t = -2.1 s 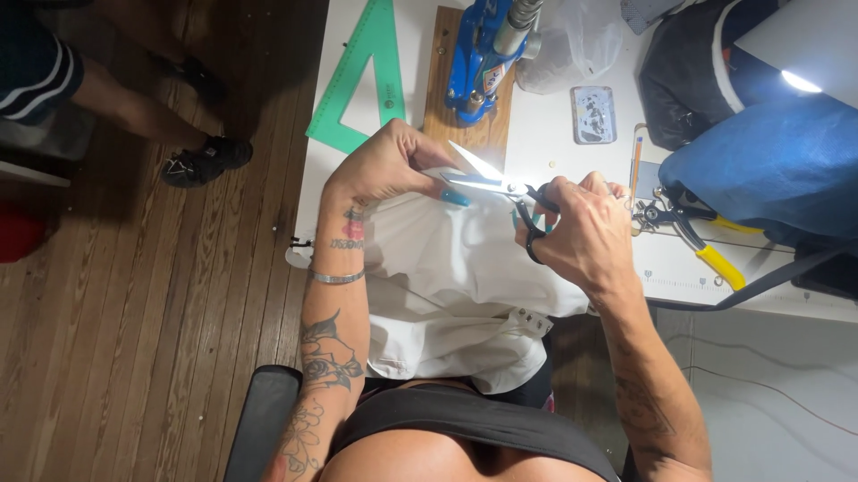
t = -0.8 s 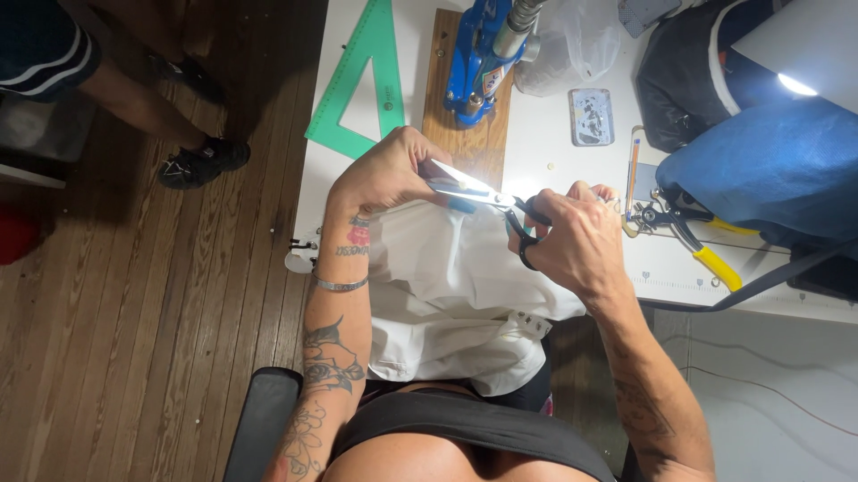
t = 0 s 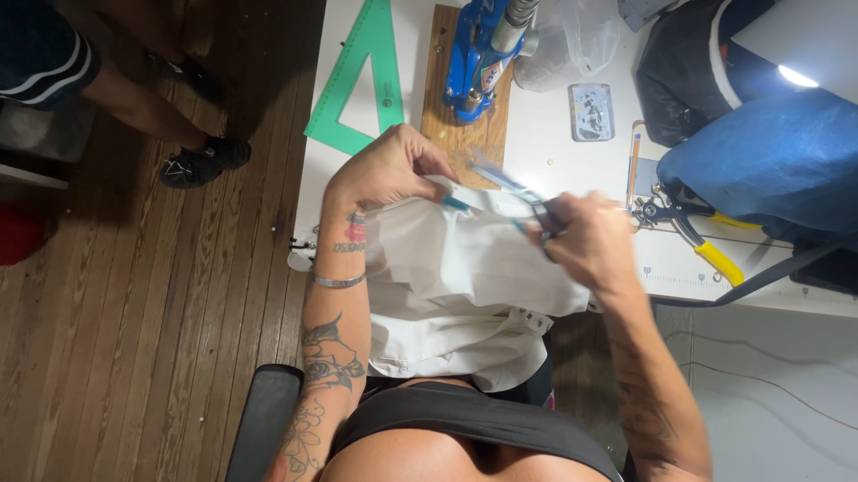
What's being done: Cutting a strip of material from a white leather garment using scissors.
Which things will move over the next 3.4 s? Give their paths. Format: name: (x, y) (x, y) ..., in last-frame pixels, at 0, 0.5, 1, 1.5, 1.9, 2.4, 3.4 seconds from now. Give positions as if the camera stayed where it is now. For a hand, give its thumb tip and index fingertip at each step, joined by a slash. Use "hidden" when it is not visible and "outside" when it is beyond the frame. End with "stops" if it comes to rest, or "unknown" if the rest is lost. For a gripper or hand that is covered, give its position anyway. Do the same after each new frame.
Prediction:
white garment with metal eyelets: (453, 288) (468, 302) (478, 319) (448, 289) (417, 282) (427, 280) (489, 210)
black-handled scissors: (528, 198) (610, 215) (600, 190) (611, 162) (611, 162) (611, 162) hidden
left hand: (451, 203)/(460, 183) (382, 267)/(399, 247) (368, 347)/(381, 341) (359, 358)/(368, 358) (330, 351)/(333, 356) (342, 332)/(336, 345) (209, 109)/(218, 72)
right hand: (534, 229)/(563, 227) (626, 247)/(639, 226) (608, 233)/(626, 203) (441, 177)/(451, 123) (497, 211)/(516, 146) (516, 182)/(550, 122) (766, 182)/(788, 170)

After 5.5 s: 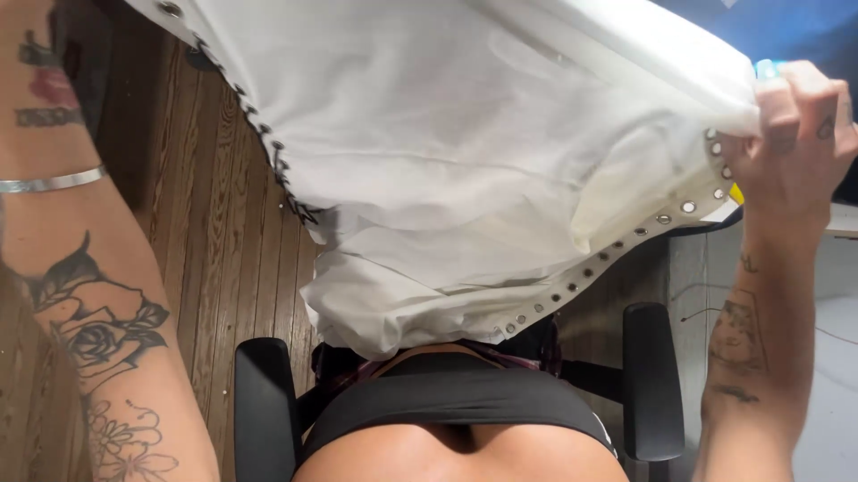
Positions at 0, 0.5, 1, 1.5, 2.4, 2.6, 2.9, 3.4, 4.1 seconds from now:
white garment with metal eyelets: (463, 167) (464, 144) (491, 133) (471, 152) (461, 192) (457, 198) (458, 198) (425, 186) (408, 167)
right hand: (716, 120)/(766, 90) (795, 102)/(790, 91) (824, 122)/(828, 102) (765, 152)/(774, 142) (607, 151)/(614, 128) (617, 144)/(629, 129) (601, 162)/(618, 126) (628, 105)/(635, 114) (475, 242)/(462, 189)

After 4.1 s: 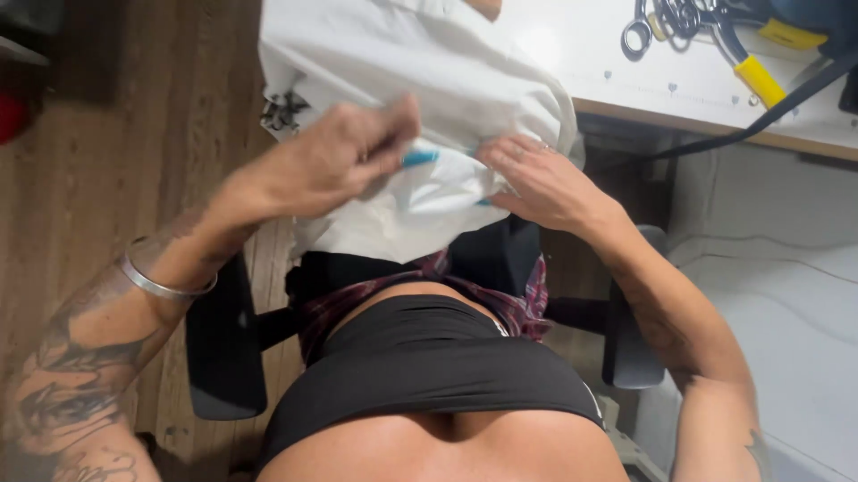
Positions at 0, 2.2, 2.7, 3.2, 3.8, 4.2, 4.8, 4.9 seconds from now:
white garment with metal eyelets: (422, 120) hidden (400, 118) (401, 113) (394, 78) (367, 105) (391, 138) (390, 132)
black-handled scissors: (671, 10) (671, 10) (671, 10) (671, 10) (625, 39) (633, 51) (568, 247) (571, 242)

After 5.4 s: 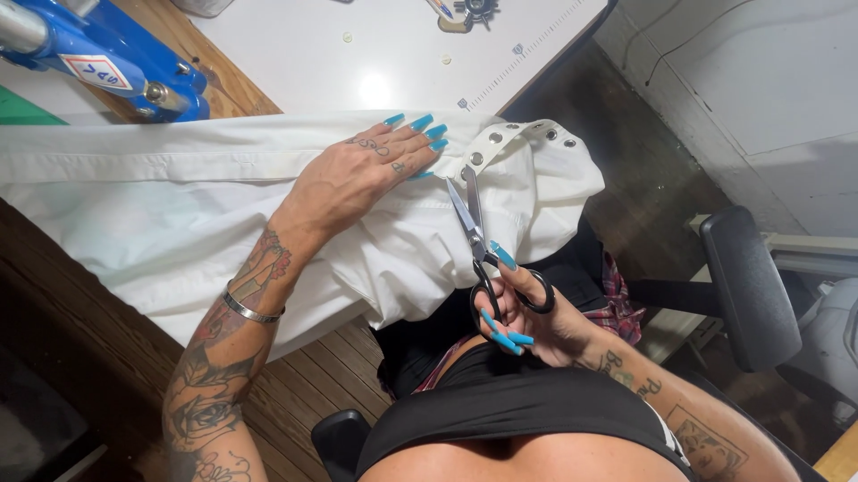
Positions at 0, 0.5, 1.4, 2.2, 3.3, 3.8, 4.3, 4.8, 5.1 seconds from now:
white garment with metal eyelets: (328, 225) (325, 220) (321, 211) (314, 191) (305, 182) (310, 190) (301, 208) (330, 259) (330, 259)
black-handled scissors: (480, 250) (479, 254) (482, 252) (485, 252) (487, 257) (494, 257) (493, 267) (618, 253) (606, 257)
left hand: (402, 165)/(436, 144) (402, 164)/(438, 142) (410, 161)/(447, 146) (440, 187)/(452, 170) (441, 182)/(454, 169) (447, 196)/(456, 182) (437, 201)/(447, 190) (204, 246)/(187, 231) (404, 324)/(374, 338)
right hand: (510, 262)/(490, 314) (509, 265)/(496, 306) (505, 267)/(486, 309) (500, 264)/(480, 306) (503, 278)/(485, 323) (506, 277)/(490, 319) (503, 293)/(497, 332) (625, 286)/(663, 306) (636, 287)/(674, 292)

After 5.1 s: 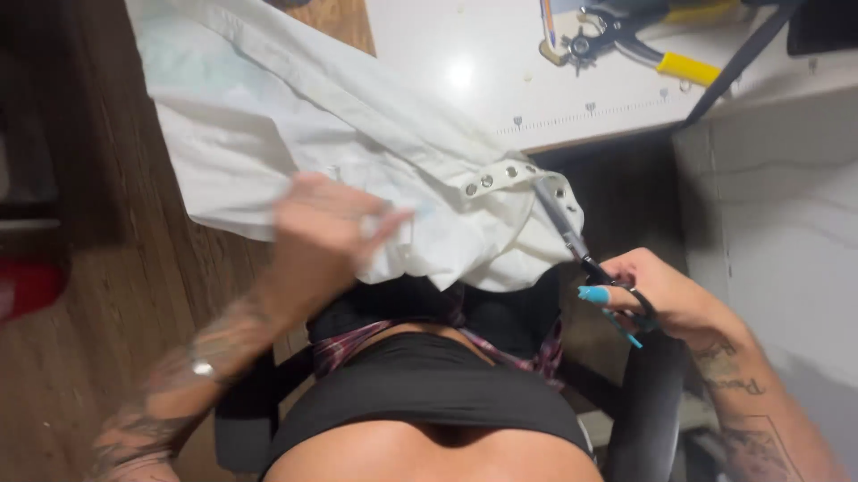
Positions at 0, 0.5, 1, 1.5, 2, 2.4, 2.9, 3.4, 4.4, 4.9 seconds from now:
white garment with metal eyelets: (342, 154) (347, 179) (355, 183) (357, 190) (359, 198) (362, 200) (359, 205) (364, 196) stops
black-handled scissors: (582, 254) (547, 254) (548, 253) (545, 252) (542, 253) (541, 254) (543, 257) (544, 254) (541, 257) (549, 260)
left hand: (404, 222)/(372, 221) (465, 228)/(439, 201) (448, 217)/(461, 225) (446, 204)/(451, 218) (450, 210)/(459, 221) (452, 214)/(461, 218) (448, 210)/(459, 239) (441, 215)/(445, 225) (458, 224)/(460, 232) (460, 225)/(471, 232)
right hand: (585, 293)/(606, 311) (574, 288)/(599, 300) (582, 286)/(603, 298) (580, 282)/(598, 296) (589, 279)/(601, 297) (591, 276)/(603, 302) (598, 276)/(602, 300) (593, 271)/(605, 300) (597, 282)/(600, 306) (609, 288)/(615, 308)

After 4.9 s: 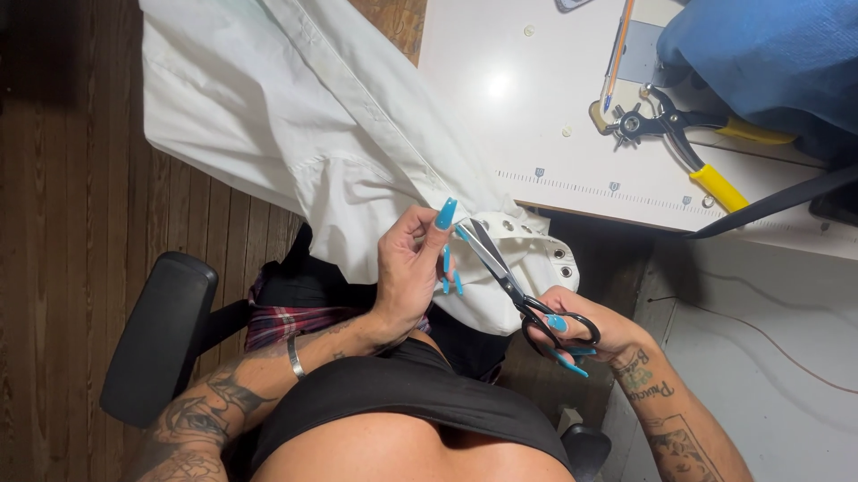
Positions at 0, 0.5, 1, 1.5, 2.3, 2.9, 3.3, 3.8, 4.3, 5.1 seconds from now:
white garment with metal eyelets: (349, 158) (352, 157) (348, 167) (349, 168) (346, 175) (346, 176) (354, 179) (347, 180) (348, 160) (369, 185)
black-handled scissors: (509, 283) (508, 266) (509, 262) (508, 256) (512, 233) (507, 216) (505, 204) (583, 223) (502, 224) (588, 342)
left hand: (445, 221)/(451, 232) (458, 233)/(463, 245) (460, 235)/(464, 248) (463, 239)/(467, 251) (471, 245)/(474, 256) (474, 249)/(477, 263) (471, 246)/(476, 255) (409, 63)/(422, 73) outside outside
right hand: (556, 325)/(550, 344) (549, 308)/(541, 324) (536, 320)/(552, 320) (538, 312)/(550, 315) (533, 287)/(552, 285) (520, 271)/(550, 271) (521, 254)/(551, 259) (591, 288)/(583, 269) (531, 211)/(522, 186) (530, 300)/(527, 281)

